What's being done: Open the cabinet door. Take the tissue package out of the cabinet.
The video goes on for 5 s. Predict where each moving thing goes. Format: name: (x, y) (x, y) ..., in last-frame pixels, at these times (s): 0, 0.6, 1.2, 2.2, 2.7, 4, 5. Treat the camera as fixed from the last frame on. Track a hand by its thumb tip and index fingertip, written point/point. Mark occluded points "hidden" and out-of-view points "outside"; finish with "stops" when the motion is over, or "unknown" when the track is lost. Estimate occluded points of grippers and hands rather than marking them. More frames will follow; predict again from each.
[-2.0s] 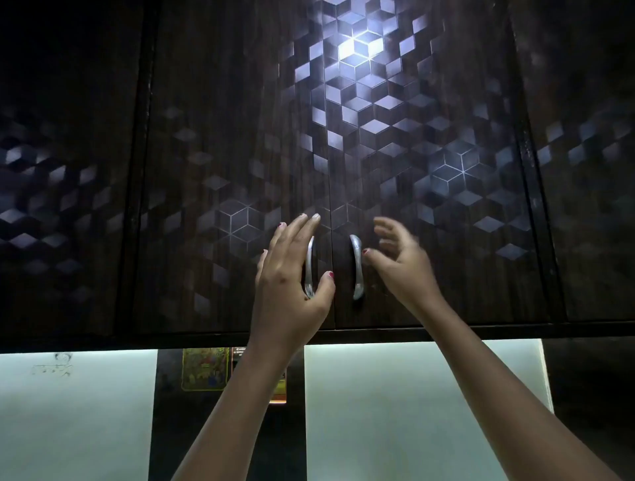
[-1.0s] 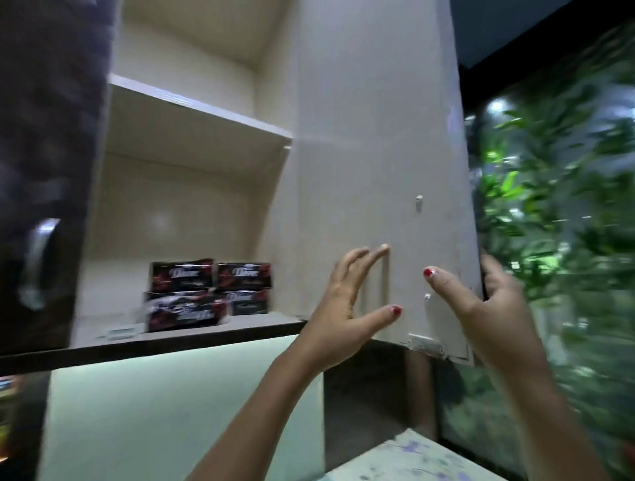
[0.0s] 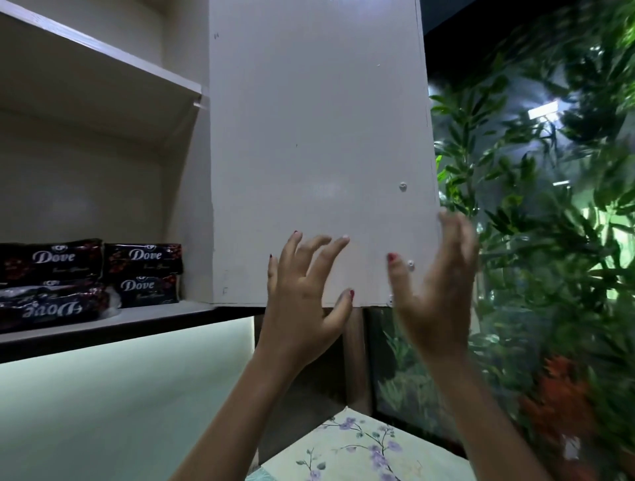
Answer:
black and clear Dove tissue wrapper: (52, 307) (52, 307) (52, 307) (52, 307) (52, 307) outside outside
left hand: (352, 286)/(350, 232) outside outside unknown
right hand: (393, 253)/(432, 214) outside outside unknown

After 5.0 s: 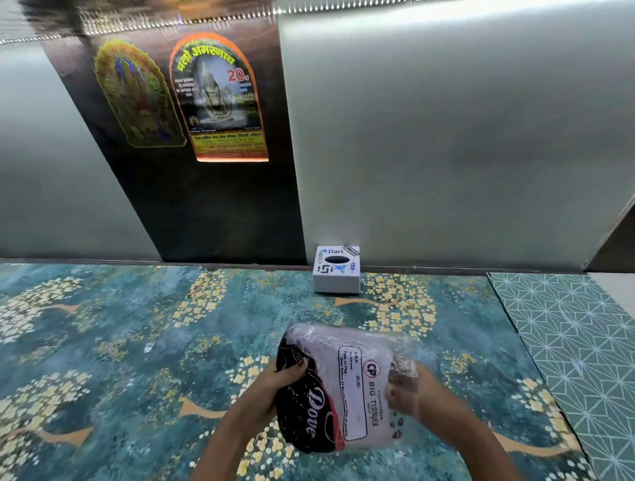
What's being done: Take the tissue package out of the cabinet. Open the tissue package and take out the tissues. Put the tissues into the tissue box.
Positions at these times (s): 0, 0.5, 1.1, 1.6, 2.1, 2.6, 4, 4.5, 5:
black and clear Dove tissue wrapper: (342, 389) (313, 371) (278, 352) (317, 371) stops
stack of white tissues: (345, 389) (329, 377) (332, 351) (339, 324) stops
white Dart tissue box: (336, 269) (336, 269) (336, 269) (336, 269) (355, 278) (343, 357) (289, 351) (278, 343) (274, 328)
square lid with four black feet: hidden hidden hidden hidden hidden hidden (339, 364) (328, 358) (338, 333)
left hand: (315, 377)/(318, 363) (304, 359)/(303, 366) (312, 347)/(307, 350) (342, 300)/(340, 268) (349, 302)/(353, 278) (318, 407)/(336, 370) (278, 378)/(329, 369) (279, 359)/(328, 356) (274, 341)/(322, 345)
right hand: (369, 401)/(375, 377) (367, 381)/(381, 353) (360, 366)/(367, 362) (400, 319)/(413, 305) (391, 312)/(411, 298) (343, 383)/(359, 333) (308, 412)/(340, 307) (307, 415)/(328, 298) (316, 385)/(343, 286)

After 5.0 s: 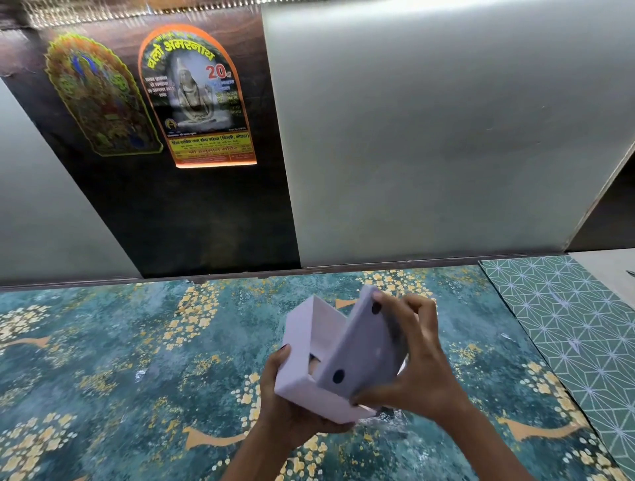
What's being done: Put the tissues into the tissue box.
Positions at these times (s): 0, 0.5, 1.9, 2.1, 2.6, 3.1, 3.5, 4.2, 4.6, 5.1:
stack of white tissues: (365, 338) (365, 338) (379, 365) (367, 354) (268, 369) (268, 369) (267, 375) (271, 376) (271, 378) (280, 379)
white Dart tissue box: (313, 359) (305, 364) (264, 390) (264, 390) (264, 390) (264, 390) (264, 390) (264, 390) (263, 386) (277, 389)
square lid with four black feet: (365, 347) (404, 332) (449, 382) (449, 382) (449, 382) (449, 382) (449, 382) (449, 382) (452, 381) (441, 341)
left hand: (299, 365)/(344, 359) (269, 371)/(311, 360) (368, 357)/(355, 357) (346, 354)/(349, 349) (255, 368)/(254, 375) (266, 369)/(259, 323) (260, 400)/(268, 346) (279, 392)/(271, 361) (246, 382)/(240, 362) (267, 392)/(259, 373)
right hand: (351, 407)/(370, 298) (410, 345)/(426, 336) (393, 376)/(415, 351) (387, 347)/(400, 332) (296, 367)/(289, 370) (279, 376)/(274, 332) (282, 394)/(271, 350) (283, 399)/(272, 363) (394, 376)/(393, 362) (449, 353)/(444, 347)

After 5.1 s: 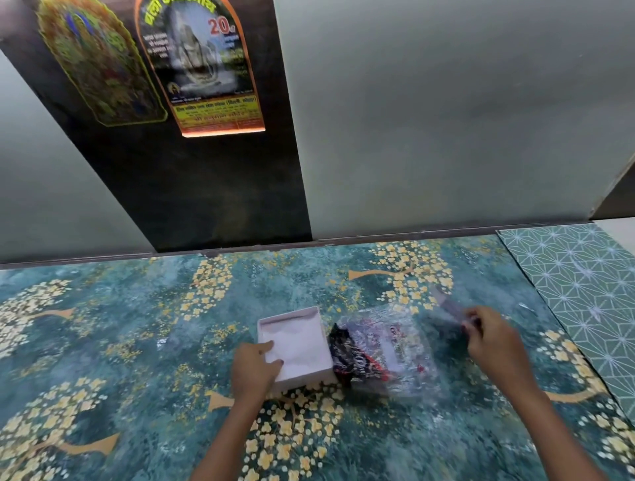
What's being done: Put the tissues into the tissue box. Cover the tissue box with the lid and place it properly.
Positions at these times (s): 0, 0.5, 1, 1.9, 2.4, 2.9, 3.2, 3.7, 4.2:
white Dart tissue box: (297, 354) (326, 386) (325, 386) (323, 346) (314, 309) (335, 287) (375, 261) (359, 250) (357, 237)
square lid with four black feet: (456, 310) (332, 349) (325, 350) (322, 342) hidden hidden hidden hidden hidden
left hand: (284, 359)/(275, 341) (283, 335)/(294, 330) (298, 347)/(292, 327) (292, 326)/(308, 329) (270, 300)/(292, 297) (291, 265)/(309, 277) (319, 273)/(326, 278) (331, 269)/(333, 269) (324, 264)/(328, 261)
right hand: (466, 321)/(462, 316) (365, 331)/(353, 334) (347, 343)/(352, 336) (345, 350)/(346, 316) (360, 315)/(354, 300) (368, 307)/(354, 303) (362, 273)/(366, 275) (352, 281)/(360, 277) (352, 279)/(359, 253)

